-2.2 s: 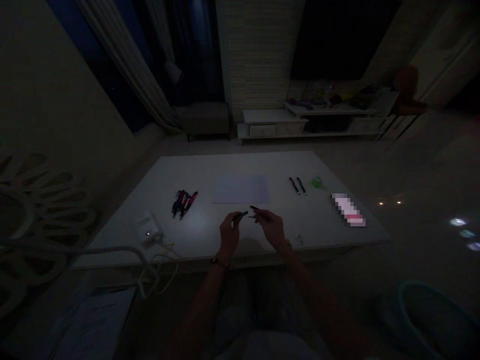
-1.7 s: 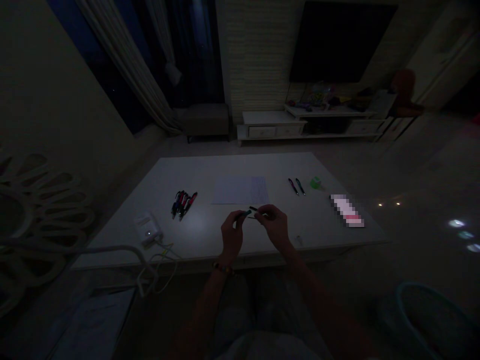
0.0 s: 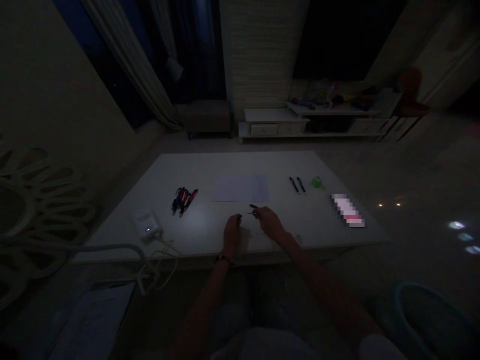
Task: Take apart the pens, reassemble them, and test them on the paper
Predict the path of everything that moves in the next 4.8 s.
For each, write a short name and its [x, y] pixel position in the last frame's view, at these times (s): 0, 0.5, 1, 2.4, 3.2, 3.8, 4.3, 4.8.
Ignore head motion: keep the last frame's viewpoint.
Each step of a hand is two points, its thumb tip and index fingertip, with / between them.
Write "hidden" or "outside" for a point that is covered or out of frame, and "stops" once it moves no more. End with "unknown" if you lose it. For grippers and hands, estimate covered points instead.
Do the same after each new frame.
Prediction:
green and black pen: [239, 219] [244, 221] [232, 219] [243, 224] [242, 223] [244, 222] [246, 223] [250, 224]
black pen grip section: [255, 207] [255, 207] [255, 207] [255, 207] [258, 209] [261, 211] [262, 216] [257, 221]
thin pen refill: [253, 213] [248, 218] [232, 211] [252, 218] [249, 216] [251, 216] [253, 220] hidden
left hand: [238, 222]/[241, 217] [242, 226]/[248, 220] [234, 220]/[235, 215] [247, 225]/[249, 225] [245, 224]/[246, 221] [246, 225]/[248, 224] [248, 227]/[250, 223] [250, 228]/[251, 224]
right hand: [257, 215]/[252, 214] [253, 219]/[247, 221] [268, 208]/[266, 206] [259, 214]/[257, 215] unknown

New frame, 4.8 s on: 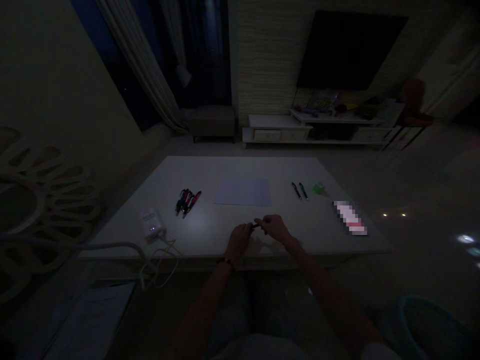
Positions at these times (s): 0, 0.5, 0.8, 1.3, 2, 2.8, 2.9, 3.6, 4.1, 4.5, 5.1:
green and black pen: [252, 227] [256, 227] [256, 227] [257, 226] [256, 228] [257, 230] [258, 231] [267, 215] [275, 184] [267, 176] [264, 176]
left hand: [252, 231]/[253, 227] [253, 232]/[254, 230] [253, 232]/[253, 230] [253, 233]/[254, 230] [254, 233]/[253, 232] [255, 235]/[255, 234] [255, 235]/[255, 233] [262, 219]/[268, 222] [239, 197]/[242, 195] [244, 194]/[246, 190] [244, 195]/[246, 191]
right hand: [257, 220]/[262, 229] [257, 223]/[261, 230] [259, 224]/[263, 231] [260, 223]/[264, 231] [259, 224]/[263, 233] [260, 226]/[267, 237] [261, 225]/[267, 237] [274, 214]/[270, 212] [286, 172]/[283, 179] [273, 165]/[270, 167] [258, 173]/[257, 177]

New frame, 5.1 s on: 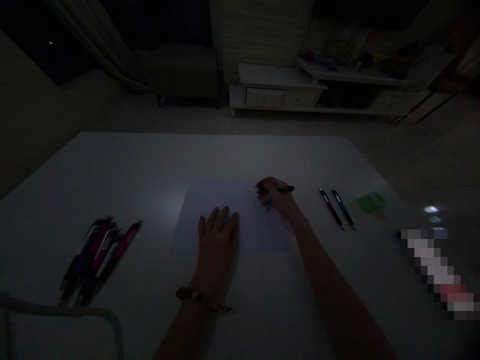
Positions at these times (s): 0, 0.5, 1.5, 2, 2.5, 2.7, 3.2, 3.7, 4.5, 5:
green and black pen: [277, 189] [279, 193] [308, 198] [331, 205] [354, 222] stops
red and black pen: [117, 255] [117, 255] [117, 255] [117, 255] [117, 255] [117, 255] [118, 255] [152, 255] [263, 301] [258, 300]
left hand: [236, 228]/[239, 216] [235, 229]/[239, 216] [235, 229]/[238, 216] [181, 332]/[187, 300] [44, 330]/[54, 314] [69, 317]/[70, 303] [93, 302]/[89, 297] [134, 311]/[142, 305] [261, 333]/[261, 319] [256, 331]/[256, 321]
right hand: [264, 180]/[261, 187] [265, 189]/[262, 196] [300, 194]/[305, 178] [334, 205]/[334, 195] [363, 289]/[349, 267] [370, 331]/[352, 301] [365, 322]/[350, 299] [360, 336]/[340, 309] [278, 324]/[274, 340] [272, 324]/[267, 335]

